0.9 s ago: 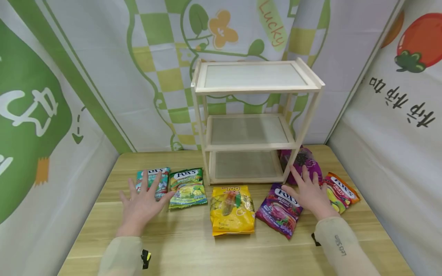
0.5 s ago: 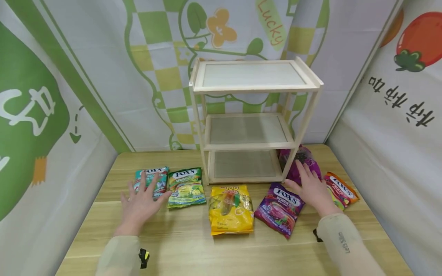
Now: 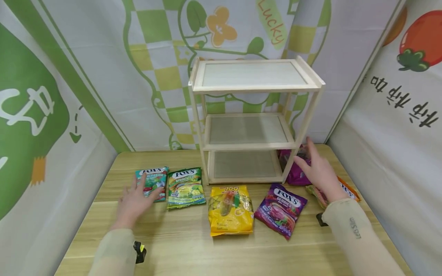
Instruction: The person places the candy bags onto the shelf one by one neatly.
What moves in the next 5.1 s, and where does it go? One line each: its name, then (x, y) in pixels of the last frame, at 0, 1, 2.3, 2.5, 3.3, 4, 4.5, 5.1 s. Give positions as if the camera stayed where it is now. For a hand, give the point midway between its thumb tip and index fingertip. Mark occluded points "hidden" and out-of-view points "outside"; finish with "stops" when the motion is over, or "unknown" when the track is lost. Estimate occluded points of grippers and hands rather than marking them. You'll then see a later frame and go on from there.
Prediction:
teal Fox's mint candy bag: (151, 184) (151, 184) (151, 186) (151, 186) (148, 184) (145, 173) (147, 161) (148, 147)
left hand: (149, 178) (142, 185) (135, 188) (134, 185) (132, 181) (129, 170) (131, 157) (130, 145)

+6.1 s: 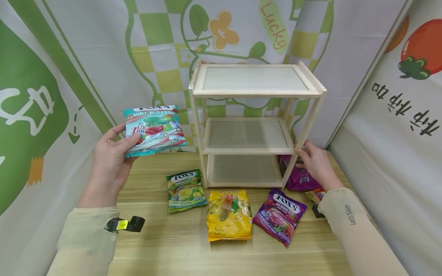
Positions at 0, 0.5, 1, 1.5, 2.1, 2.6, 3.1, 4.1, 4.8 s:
teal Fox's mint candy bag: (154, 131) (154, 119) (154, 108) (160, 99) (178, 95) (189, 95) (195, 94) (199, 89) (199, 87)
left hand: (132, 129) (129, 118) (128, 109) (134, 100) (152, 94) (162, 93) (167, 90) (167, 82) (172, 87)

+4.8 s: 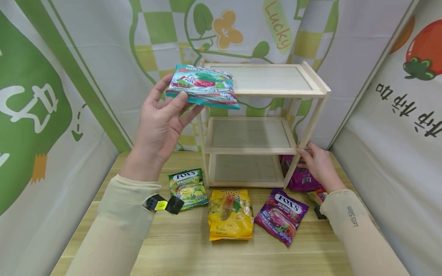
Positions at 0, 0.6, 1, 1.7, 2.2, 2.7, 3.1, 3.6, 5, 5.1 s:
teal Fox's mint candy bag: (203, 87) (207, 86) (209, 86) (213, 85) (217, 82) (220, 80) (221, 78) stops
left hand: (176, 86) (184, 88) (186, 90) (201, 92) (205, 90) (207, 88) (206, 86) (206, 85) (209, 84) (210, 83)

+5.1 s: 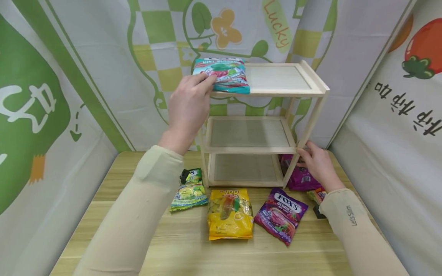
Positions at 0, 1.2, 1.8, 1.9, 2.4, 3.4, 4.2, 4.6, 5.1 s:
left hand: (209, 82) (192, 102) (197, 119) (197, 121) stops
right hand: (290, 147) (289, 147) (289, 147) (289, 147) (289, 147) (290, 144) (303, 172) (304, 186) (302, 201)

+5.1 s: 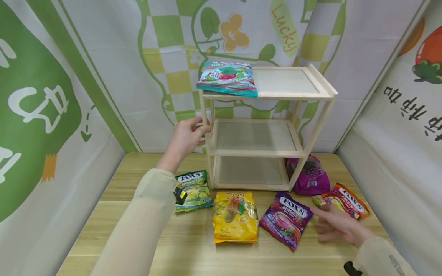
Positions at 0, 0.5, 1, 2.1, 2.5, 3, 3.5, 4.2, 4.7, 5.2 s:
purple Fox's berries candy bag: (286, 221) (286, 221) (286, 221) (285, 220) (283, 218) (279, 215) (279, 214) (277, 213) stops
right hand: (308, 205) (304, 213) (299, 214) (293, 215) (291, 214) (289, 208) (286, 206) (282, 203) (279, 203) (278, 206)

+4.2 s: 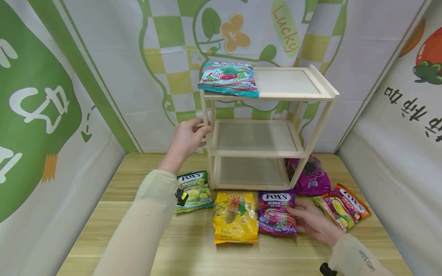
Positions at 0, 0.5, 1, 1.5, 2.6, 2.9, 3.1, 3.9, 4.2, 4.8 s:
purple Fox's berries candy bag: (278, 213) (276, 212) (275, 213) (281, 215) (290, 205) (289, 202) (287, 199) (288, 191) (289, 186) (292, 176)
right hand: (282, 204) (280, 204) (279, 207) (284, 206) (295, 194) (294, 192) (294, 191) (295, 183) (296, 179) (302, 168)

